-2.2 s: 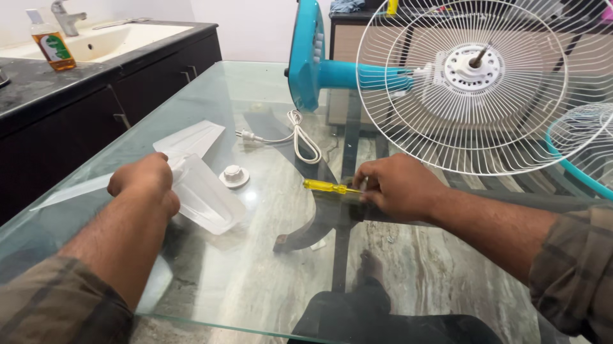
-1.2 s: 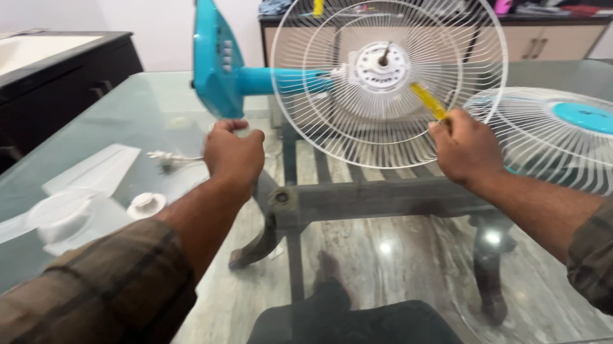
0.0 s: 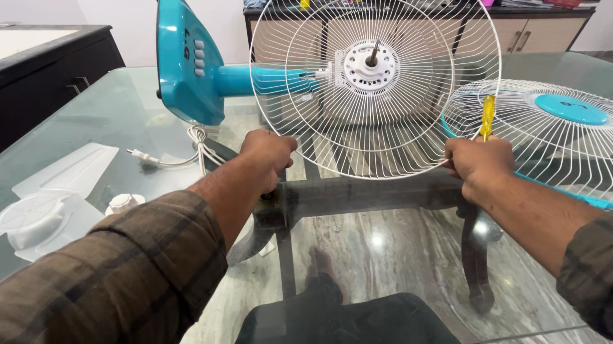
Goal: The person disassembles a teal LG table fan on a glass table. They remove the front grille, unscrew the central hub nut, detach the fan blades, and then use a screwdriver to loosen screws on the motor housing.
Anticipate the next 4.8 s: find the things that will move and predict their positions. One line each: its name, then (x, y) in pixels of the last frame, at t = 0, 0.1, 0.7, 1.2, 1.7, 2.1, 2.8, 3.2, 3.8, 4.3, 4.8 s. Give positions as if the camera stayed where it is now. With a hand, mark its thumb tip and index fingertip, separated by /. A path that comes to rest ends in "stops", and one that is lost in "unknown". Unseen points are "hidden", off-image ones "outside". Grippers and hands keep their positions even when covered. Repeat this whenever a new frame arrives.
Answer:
yellow screwdriver: (488, 120) (489, 124) (536, 100) (486, 52) (360, 141) (224, 130) (233, 192) stops
left hand: (296, 140)/(289, 148) (298, 143)/(289, 153) (289, 150)/(276, 150) (288, 128)/(248, 113) (359, 148)/(347, 143) (238, 139)/(225, 140) (257, 140)/(243, 129) (344, 141)/(329, 84) (367, 130)/(352, 76) (363, 132)/(352, 79) (304, 107)/(283, 63)
right hand: (447, 150)/(460, 149) (452, 150)/(463, 151) (493, 109)/(506, 124) (463, 85)/(491, 95) (355, 159)/(376, 146) (371, 157)/(372, 107) (375, 156)/(375, 115) (383, 131)/(385, 79) (386, 140)/(389, 91) (384, 143)/(387, 92) (383, 132)/(389, 79)

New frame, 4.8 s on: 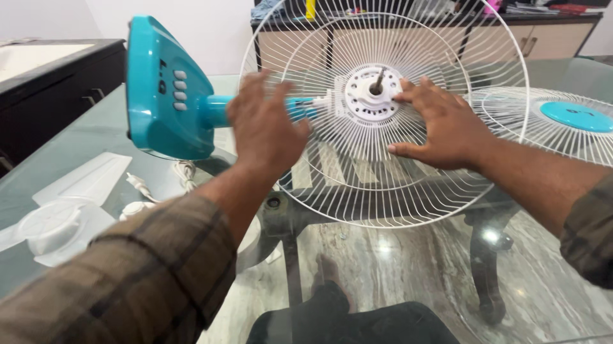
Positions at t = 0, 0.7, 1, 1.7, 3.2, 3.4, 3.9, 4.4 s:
left hand: (309, 128)/(288, 85) (273, 133)/(265, 125) (258, 123)/(253, 122) (261, 137)/(242, 98) (266, 127)/(242, 113) (277, 147)/(261, 139) (283, 166)/(274, 142) (273, 162)/(267, 141)
right hand: (391, 151)/(397, 97) (381, 119)/(401, 69) (372, 125)/(388, 83) (363, 104)/(403, 84) (382, 114)/(398, 78) (369, 111)/(407, 86) (369, 101)/(402, 93) (385, 111)/(368, 88)

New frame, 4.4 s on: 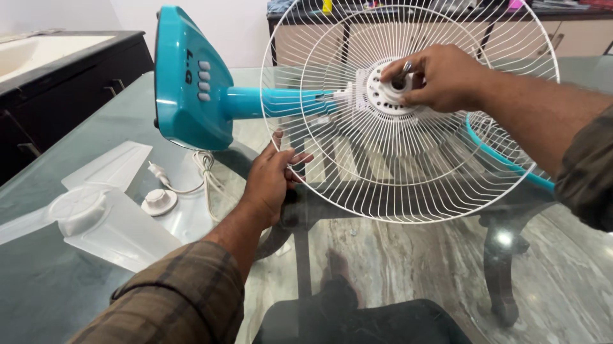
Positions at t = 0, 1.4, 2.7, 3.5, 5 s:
left hand: (289, 153)/(283, 132) (292, 154)/(283, 133) (272, 102)/(278, 104) stops
right hand: (403, 105)/(387, 81) (395, 108)/(386, 84) (423, 94)/(390, 89) (402, 106)/(394, 76) (420, 97)/(422, 71)

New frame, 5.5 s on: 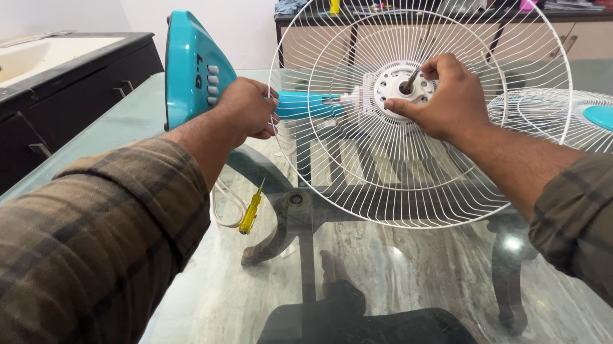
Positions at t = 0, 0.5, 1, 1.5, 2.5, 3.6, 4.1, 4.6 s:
left hand: (276, 100)/(280, 102) (276, 100)/(280, 103) (274, 102)/(278, 104) (274, 101)/(278, 104) (273, 101)/(277, 103) (273, 99)/(276, 102) (273, 97)/(269, 103) (319, 105)/(289, 67)
right hand: (391, 108)/(430, 76) (398, 106)/(427, 75) (423, 98)/(429, 77) (407, 109)/(426, 79) (419, 100)/(429, 79) (427, 91)/(429, 78) (469, 100)/(487, 79) (537, 130)/(529, 141)

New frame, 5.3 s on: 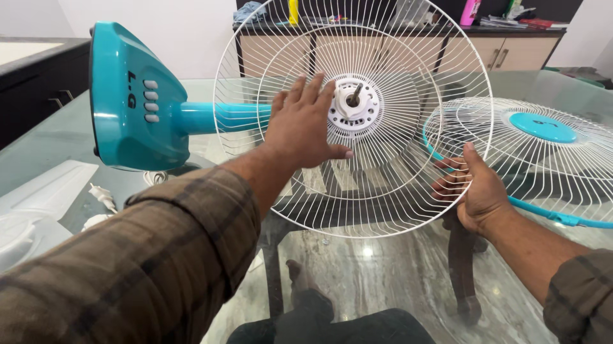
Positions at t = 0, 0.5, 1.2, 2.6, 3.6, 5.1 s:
left hand: (352, 159)/(331, 82) (353, 158)/(337, 88) (352, 159)/(334, 115) (351, 156)/(338, 115) (353, 155)/(349, 120) (225, 142)/(230, 144)

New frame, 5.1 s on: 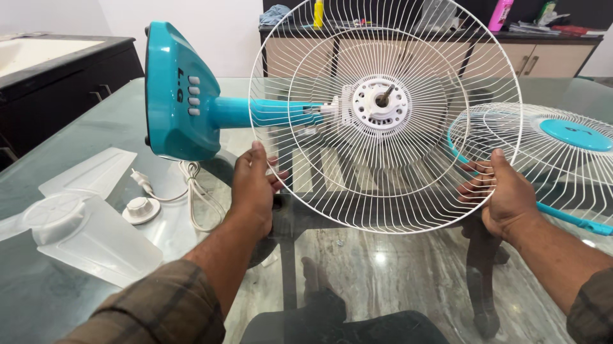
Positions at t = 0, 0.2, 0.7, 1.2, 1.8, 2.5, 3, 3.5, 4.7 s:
left hand: (255, 143)/(259, 145) (260, 151)/(276, 151) (277, 162)/(281, 153) (280, 162)/(283, 154) (280, 158)/(283, 150) (277, 160)/(282, 153) stops
right hand: (500, 151)/(467, 167) (499, 153)/(470, 167) (509, 155)/(490, 164) (505, 160)/(536, 160) (384, 125)/(420, 99) (396, 124)/(380, 99) (369, 119)/(400, 94) (380, 128)/(380, 100) (402, 122)/(390, 98)

